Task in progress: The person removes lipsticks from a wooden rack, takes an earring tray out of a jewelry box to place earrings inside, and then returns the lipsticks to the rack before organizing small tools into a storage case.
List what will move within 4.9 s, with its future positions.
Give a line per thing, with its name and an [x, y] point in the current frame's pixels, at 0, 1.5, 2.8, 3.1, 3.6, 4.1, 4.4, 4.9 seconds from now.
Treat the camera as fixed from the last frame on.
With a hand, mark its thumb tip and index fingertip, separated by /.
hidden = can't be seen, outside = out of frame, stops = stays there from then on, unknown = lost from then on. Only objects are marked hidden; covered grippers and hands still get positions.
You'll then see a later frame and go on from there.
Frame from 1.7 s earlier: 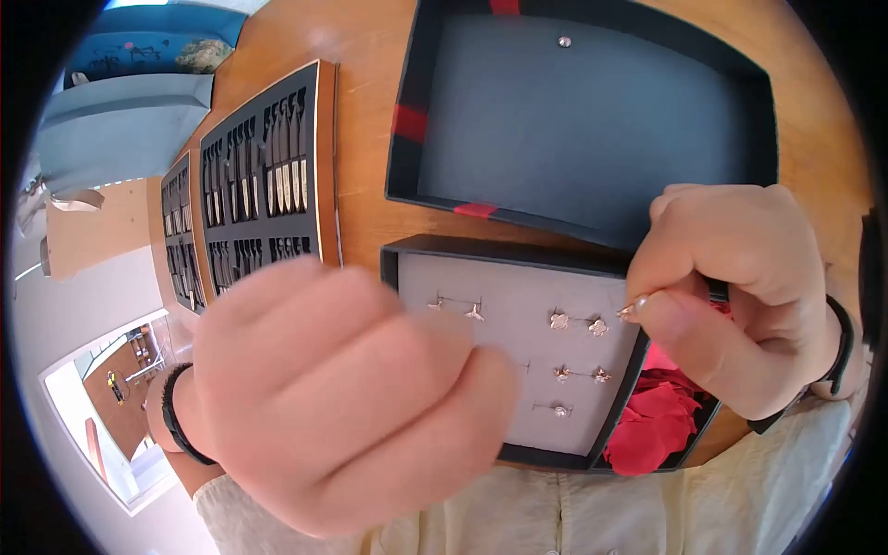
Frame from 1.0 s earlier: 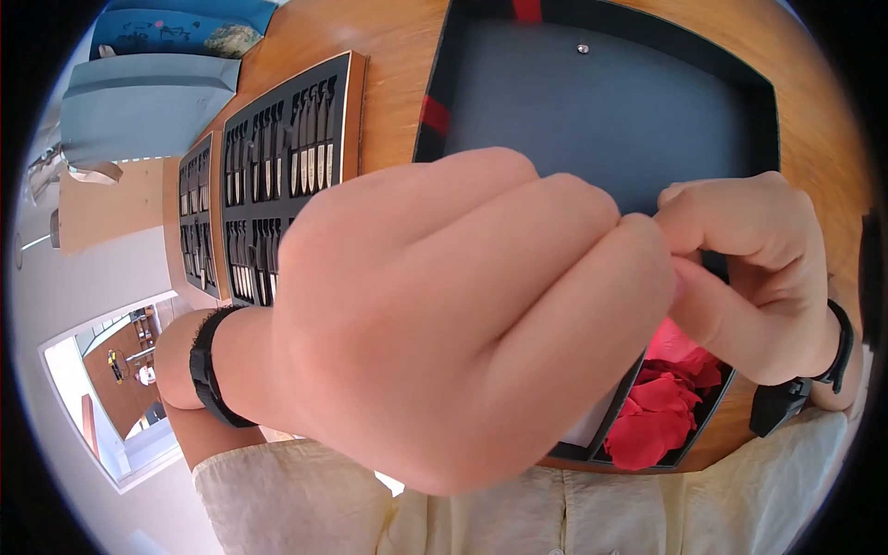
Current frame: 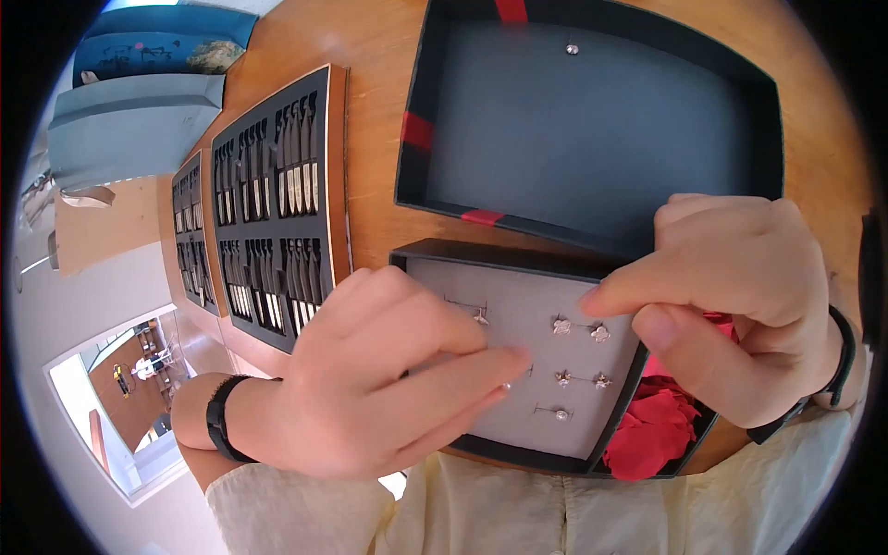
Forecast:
gold pearl earring: [505, 386] hidden [525, 370] stops
left hand: [466, 386]/[504, 359] [511, 392]/[525, 377] [448, 387]/[469, 364] [458, 388]/[471, 364] [479, 393]/[504, 368] [476, 401]/[484, 364] [466, 395]/[485, 355] [553, 47]/[573, 21]
right hand: [664, 318]/[615, 309] [656, 320]/[621, 320] [649, 307]/[611, 307] [645, 308]/[610, 306] [642, 306]/[608, 310] [663, 310]/[627, 312] [657, 307]/[626, 315] [646, 314]/[624, 327]

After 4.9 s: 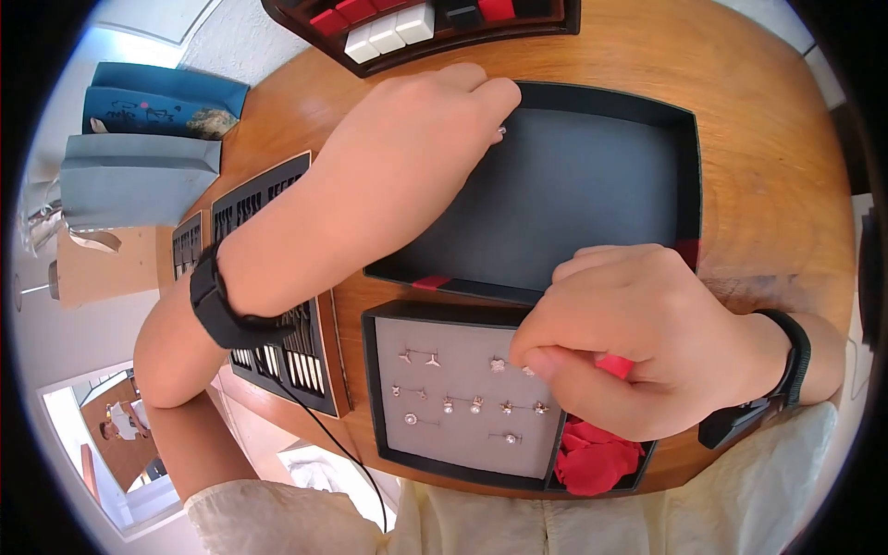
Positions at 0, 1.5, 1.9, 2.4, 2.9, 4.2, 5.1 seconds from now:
small round stud earring: [501, 132] hidden hidden hidden hidden [487, 433] [481, 439]
left hand: [481, 136]/[496, 110] [413, 470]/[444, 442] [434, 464]/[456, 441] [445, 463]/[468, 436] [434, 464]/[462, 437] [457, 453]/[454, 437] [334, 367]/[331, 337]
right hand: [548, 352]/[526, 363] [560, 455]/[516, 433] [548, 463]/[514, 438] [552, 452]/[528, 441] [592, 471]/[544, 449] [602, 473]/[549, 447] [655, 350]/[670, 348]

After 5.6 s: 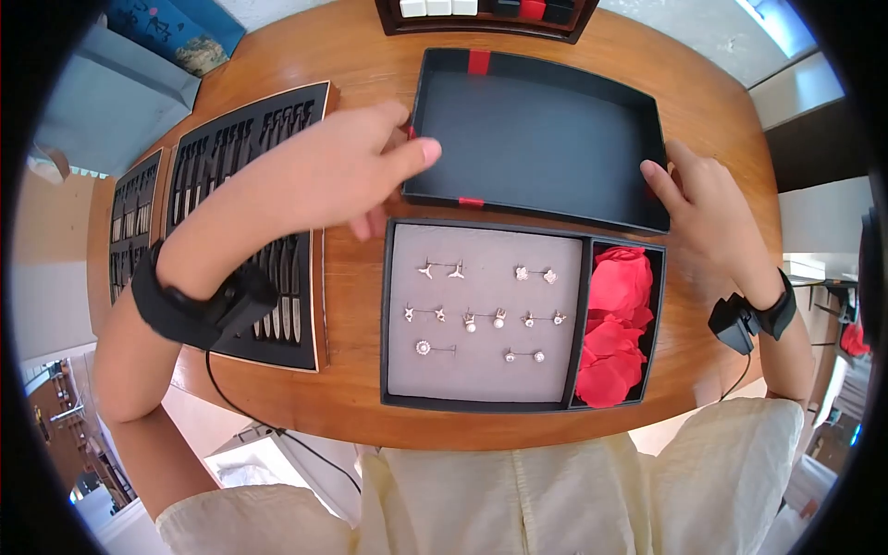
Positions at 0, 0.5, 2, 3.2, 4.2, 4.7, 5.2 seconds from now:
jewelry box with gray earring pad and red roses: [522, 316] [523, 315] [539, 302] stops
left hand: [439, 153]/[402, 156] [406, 227]/[384, 180] [417, 329]/[444, 296] [454, 335]/[471, 303] [465, 257]/[464, 236] [454, 167]/[448, 157] [497, 277]/[513, 255]
right hand: [645, 168]/[677, 189] [648, 262]/[686, 269] [646, 189]/[668, 195] [613, 369]/[572, 321] [597, 322]/[583, 268] [626, 322]/[599, 263] [614, 317]/[599, 266]

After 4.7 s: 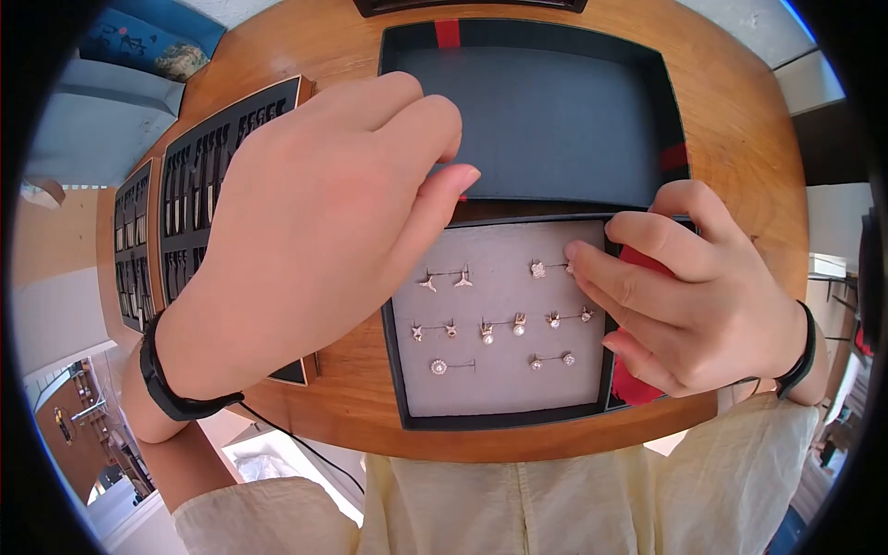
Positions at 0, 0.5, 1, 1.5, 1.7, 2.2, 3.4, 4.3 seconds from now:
left hand: [431, 171]/[421, 160] [491, 296]/[508, 274] [502, 290]/[517, 267] [369, 156]/[349, 153] [378, 199]/[364, 187] [406, 307]/[426, 292] [418, 357]/[428, 332] [432, 353]/[437, 323]
right hand: [641, 348]/[613, 280] [627, 344]/[613, 285] [636, 348]/[609, 284] [705, 251]/[702, 221] [703, 228]/[703, 209] [624, 331]/[613, 277] [570, 360]/[547, 342] [563, 379]/[514, 339]

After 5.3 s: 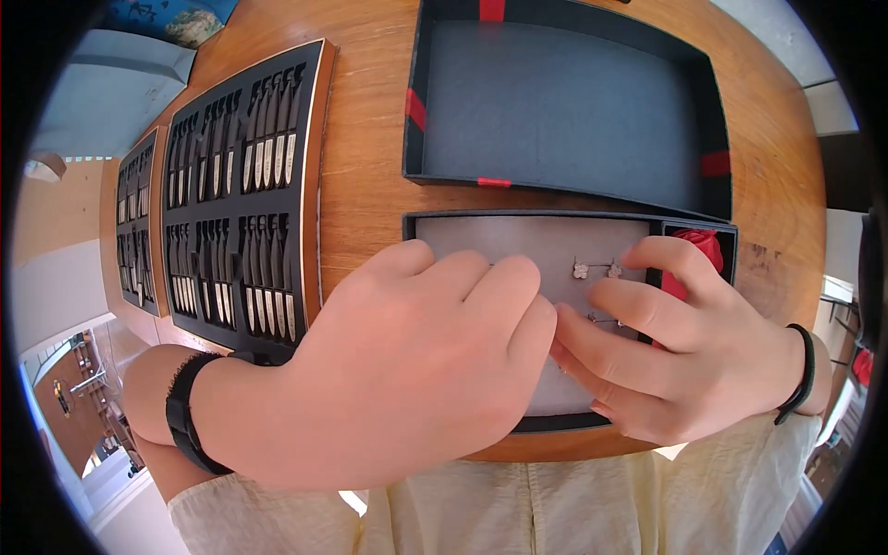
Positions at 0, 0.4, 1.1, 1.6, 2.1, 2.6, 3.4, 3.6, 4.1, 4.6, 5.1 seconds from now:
black box lid with red ribbon: [569, 105] [569, 105] [569, 105] [569, 105] [569, 105] [569, 105] [569, 105] [569, 105] [578, 103] [590, 83] [583, 100]
left hand: [470, 371]/[497, 330] [485, 366]/[510, 328] [473, 224]/[474, 206] [451, 208]/[448, 196] [465, 205]/[457, 195] [573, 353]/[584, 328] [582, 345]/[586, 315] [580, 274]/[579, 249] [429, 75]/[380, 97] [441, 69]/[408, 71] [401, 148]/[361, 6]
right hand: [618, 381]/[585, 349] [627, 387]/[594, 350] [711, 334]/[702, 316] [640, 409]/[612, 379] [687, 382]/[681, 325] [669, 361]/[669, 313] [687, 357]/[692, 310] [764, 227]/[775, 204] [718, 125]/[715, 101] [745, 128]/[734, 73] [761, 181]/[776, 87]

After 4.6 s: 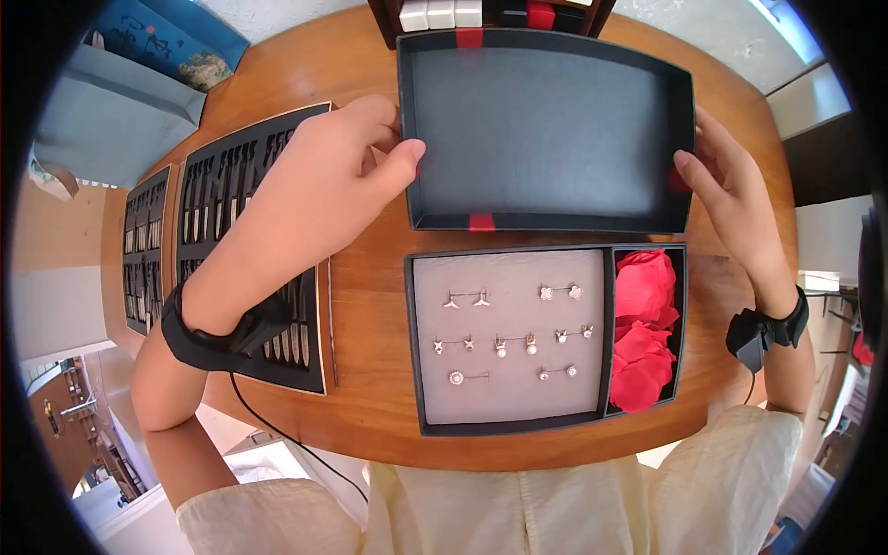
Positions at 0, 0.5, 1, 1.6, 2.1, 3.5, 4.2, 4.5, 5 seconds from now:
black box lid with red ribbon: [547, 136] [554, 153] [537, 140] [552, 145] [552, 145] [538, 146] [582, 343] [571, 343] [567, 346]
left hand: [416, 149]/[393, 147] [389, 211]/[357, 102] [500, 280]/[494, 263] [548, 305]/[565, 290] [540, 307]/[554, 288] [281, 41]/[273, 142] [439, 230]/[433, 209] [437, 286]/[434, 253] [440, 324]/[451, 243]
right hand: [678, 157]/[669, 108] [688, 202]/[696, 116] [674, 211]/[664, 137] [675, 224]/[669, 139] [675, 227]/[670, 151] [678, 226]/[672, 146] [711, 327]/[725, 345] [704, 344]/[705, 372] [688, 387]/[688, 354]

